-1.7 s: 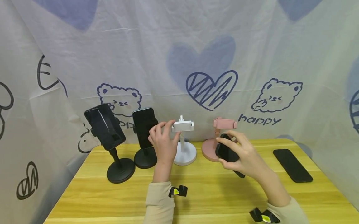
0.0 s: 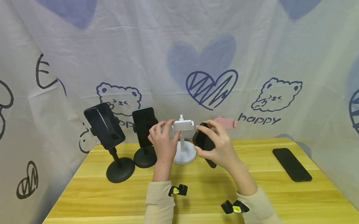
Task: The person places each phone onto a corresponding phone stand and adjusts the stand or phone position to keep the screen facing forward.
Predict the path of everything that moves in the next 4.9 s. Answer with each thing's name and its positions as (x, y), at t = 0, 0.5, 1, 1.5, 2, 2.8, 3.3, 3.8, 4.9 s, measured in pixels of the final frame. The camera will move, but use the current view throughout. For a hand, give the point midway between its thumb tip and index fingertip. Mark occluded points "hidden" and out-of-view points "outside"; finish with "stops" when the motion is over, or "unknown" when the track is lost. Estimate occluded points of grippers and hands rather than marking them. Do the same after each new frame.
black smartphone: (205, 144) (201, 140) (197, 135) (192, 134) (185, 133) (185, 130) (188, 131) (189, 130) (191, 129)
right hand: (194, 135) (190, 131) (188, 125) (185, 122) (179, 120) (180, 118) (182, 118) (184, 117) (186, 116)

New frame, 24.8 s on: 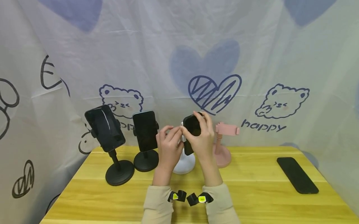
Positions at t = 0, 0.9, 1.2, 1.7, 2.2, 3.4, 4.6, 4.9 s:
white phone stand: (183, 150) (180, 150) (179, 149) (179, 149) (179, 149) (175, 155) stops
left hand: (180, 133) (177, 131) (175, 131) (175, 130) (175, 130) (173, 131) (206, 139) (211, 141)
right hand: (186, 120) (184, 121) (182, 120) (180, 122) (180, 121) (197, 119) (244, 133) (257, 137)

